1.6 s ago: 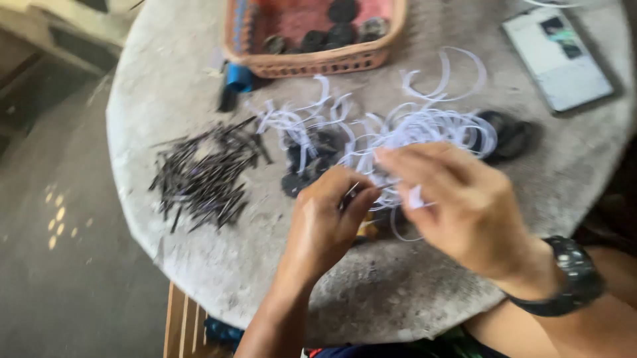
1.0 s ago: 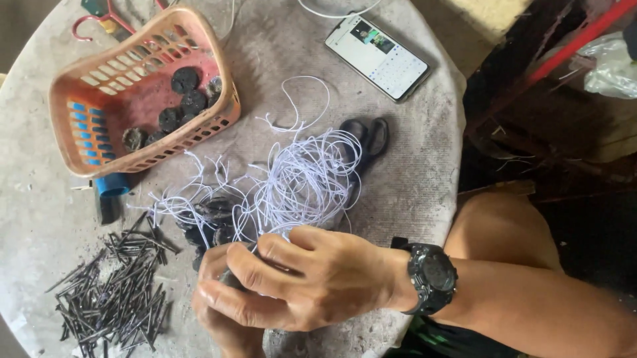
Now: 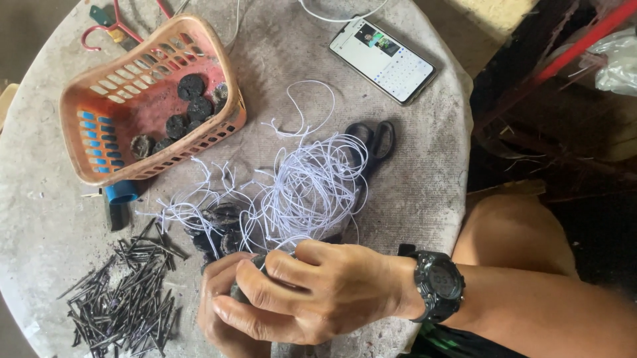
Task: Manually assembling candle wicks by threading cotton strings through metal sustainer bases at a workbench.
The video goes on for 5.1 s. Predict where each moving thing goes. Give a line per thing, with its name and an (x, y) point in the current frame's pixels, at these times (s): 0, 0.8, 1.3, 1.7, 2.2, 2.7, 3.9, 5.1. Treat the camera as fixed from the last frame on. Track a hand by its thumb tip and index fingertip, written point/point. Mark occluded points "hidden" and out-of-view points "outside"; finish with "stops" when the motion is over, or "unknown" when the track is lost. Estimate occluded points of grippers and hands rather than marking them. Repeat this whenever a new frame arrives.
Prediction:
worn black rubber disc: (249, 278) (255, 245) (261, 246) (260, 249) (254, 261) (211, 312) (224, 275) (218, 284)
dark-handled threading needle: hidden (239, 300) (240, 299) (240, 300) (246, 298) outside hidden hidden
tangled bundle of white strings: (311, 189) (311, 189) (311, 189) (311, 189) (311, 189) (311, 189) (320, 167) (298, 187)
left hand: (248, 275)/(246, 275) (254, 269)/(249, 277) (256, 268)/(254, 277) (261, 271)/(253, 279) (253, 279)/(258, 274) (177, 338)/(214, 311) (219, 255)/(203, 260) (61, 313)/(61, 307)
right hand: (256, 318)/(220, 302) (262, 255)/(244, 232) (263, 258)/(256, 233) (258, 257)/(254, 235) (257, 268)/(245, 253) (251, 297)/(234, 266) (311, 234)/(303, 211) unknown

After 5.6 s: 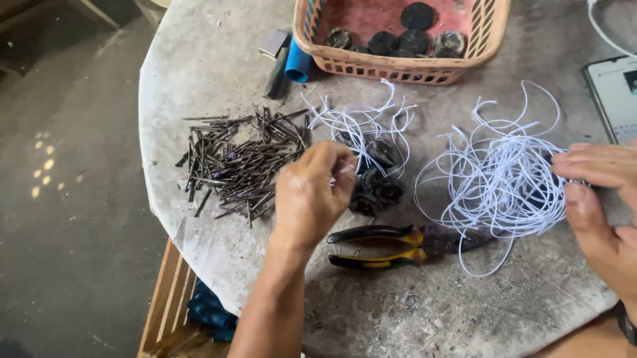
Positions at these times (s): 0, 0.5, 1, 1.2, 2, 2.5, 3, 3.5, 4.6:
black rubber disc: (383, 44) (383, 44) (374, 14) (400, 46) (448, 186) (424, 190) (350, 148) (343, 148) (371, 163)
dark-handled threading needle: hidden (311, 200) (303, 193) (295, 192) (414, 196) (381, 203) (343, 201) (338, 204) (363, 209)
left hand: (354, 160)/(347, 159) (396, 189)/(382, 195) (391, 189)/(375, 173) (388, 195)/(374, 163) (410, 192)/(408, 192) (403, 198)/(405, 206) (342, 166)/(355, 154) (339, 166)/(355, 159) (367, 179)/(380, 184)
right hand: (578, 189)/(558, 168) (451, 27)/(446, 19) (379, 28)/(389, 9) (410, 61)/(414, 37) (458, 209)/(472, 179) (440, 216)/(459, 194) (592, 136)/(574, 135) (516, 155)/(512, 144) (492, 211)/(492, 197)

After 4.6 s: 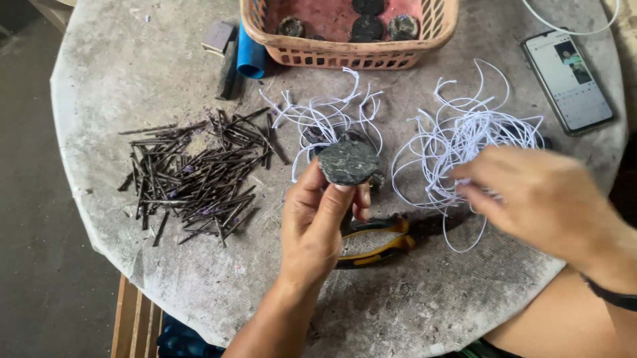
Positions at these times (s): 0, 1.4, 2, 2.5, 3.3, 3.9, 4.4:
black rubber disc: (348, 162) (351, 152) (355, 154) (393, 175) (420, 193) stops
dark-handled threading needle: (347, 214) (350, 197) (331, 184) (360, 199) (378, 214) stops
knotted white string: hidden (510, 29) (544, 32) (582, 175) (400, 81) (437, 87) (467, 65)
left hand: (347, 180)/(361, 183) (351, 171)/(360, 177) (355, 171)/(365, 179) (385, 188)/(390, 199) (405, 206)/(396, 209) (408, 200)/(400, 208) (404, 198)/(401, 209)
right hand: (466, 193)/(463, 178) (526, 11)/(530, 19) (566, 40)/(557, 39) outside (421, 71)/(402, 66) (451, 87)/(429, 77) (494, 54)/(459, 55)

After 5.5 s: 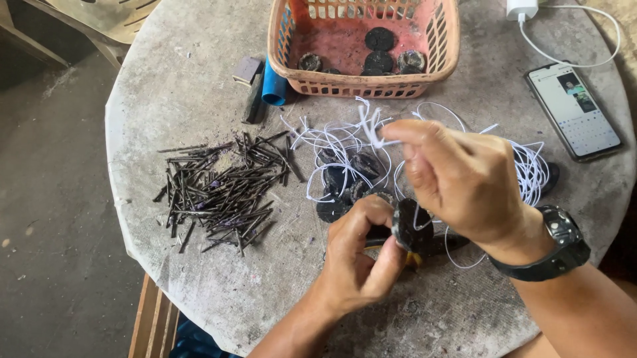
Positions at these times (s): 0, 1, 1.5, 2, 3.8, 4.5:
black rubber disc: (412, 226) (357, 176) (352, 177) (387, 203) (499, 193) (469, 206)
dark-handled threading needle: (376, 237) (361, 239) (354, 239) hidden hidden hidden
knotted white string: (398, 164) (455, 140) (465, 168) (474, 193) (502, 206) (468, 219)
left hand: (398, 235)/(393, 233) (349, 193)/(351, 204) (346, 191)/(355, 202) (375, 213)/(387, 211) (229, 176)/(224, 175) (447, 200)/(439, 198)
right hand: (410, 152)/(391, 130) (560, 105)/(528, 97) unknown

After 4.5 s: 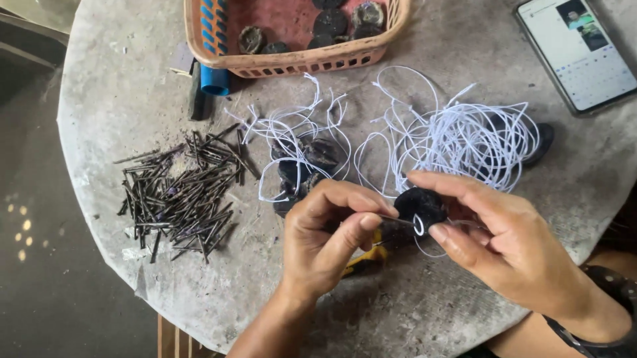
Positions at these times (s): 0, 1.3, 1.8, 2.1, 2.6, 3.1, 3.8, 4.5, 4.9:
black rubber disc: (420, 209) (408, 230) (342, 194) (306, 167) (303, 164) (386, 192) (371, 207) (290, 109) (251, 128)
dark-handled threading needle: hidden (340, 229) (335, 257) (321, 247) (302, 250) (303, 228) (270, 241) (211, 220) hidden
knotted white string: (418, 225) (475, 187) (419, 194) (394, 191) (407, 155) (510, 123) (431, 69) (333, 3) (293, 78)
thin metal pin: (396, 220) (402, 236) (301, 202) (313, 205) (335, 210) (362, 217) (332, 246) hidden hidden
left hand: (376, 216)/(370, 212) (375, 229)/(373, 230) (312, 198)/(331, 204) (276, 177)/(299, 195) (260, 178)/(289, 184) (333, 222)/(338, 223) (298, 245)/(306, 236) (150, 177)/(179, 156) (220, 205)/(237, 181)
right hand: (437, 233)/(414, 181) (493, 177)/(469, 135) (499, 181)/(498, 136) (450, 210)/(439, 184) (473, 171)/(469, 139) (545, 137)/(541, 106) unknown

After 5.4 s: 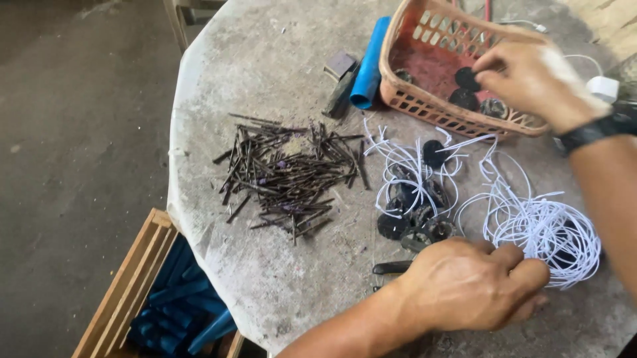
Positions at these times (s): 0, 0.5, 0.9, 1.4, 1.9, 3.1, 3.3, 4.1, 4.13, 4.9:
black rubber disc: (434, 153) (434, 153) (434, 153) (434, 153) (434, 153) (434, 153) (442, 149) (428, 137) (429, 141) (491, 146)
grey-black rubber disc: (402, 77) (411, 80) (470, 66) (530, 214) (520, 220) (468, 180) (460, 175) (452, 171) (452, 171) (465, 177)
dark-handled threading needle: hidden hidden (414, 236) (511, 221) hidden (457, 213) (446, 206) (452, 201) (453, 200) (461, 210)
knotted white string: (473, 141) (473, 141) (473, 141) (473, 141) (473, 141) (482, 133) (461, 139) (446, 138) (448, 141) (525, 125)
left hand: (546, 295)/(520, 278) (528, 283)/(528, 276) (517, 265)/(528, 249) (511, 231)/(506, 229) (503, 227)/(497, 228) (476, 198)/(479, 195) (466, 192)/(470, 189) (469, 191)/(470, 186) (471, 191)/(471, 186) (482, 199)/(476, 199)
right hand: (480, 74)/(475, 72) (422, 76)/(415, 81) (478, 64)/(479, 50) (552, 228)/(550, 201) (536, 240)/(548, 229) (491, 159)/(486, 145) (458, 147)/(445, 122) (446, 137)/(447, 144) (447, 139)/(447, 144) (536, 176)/(527, 182)

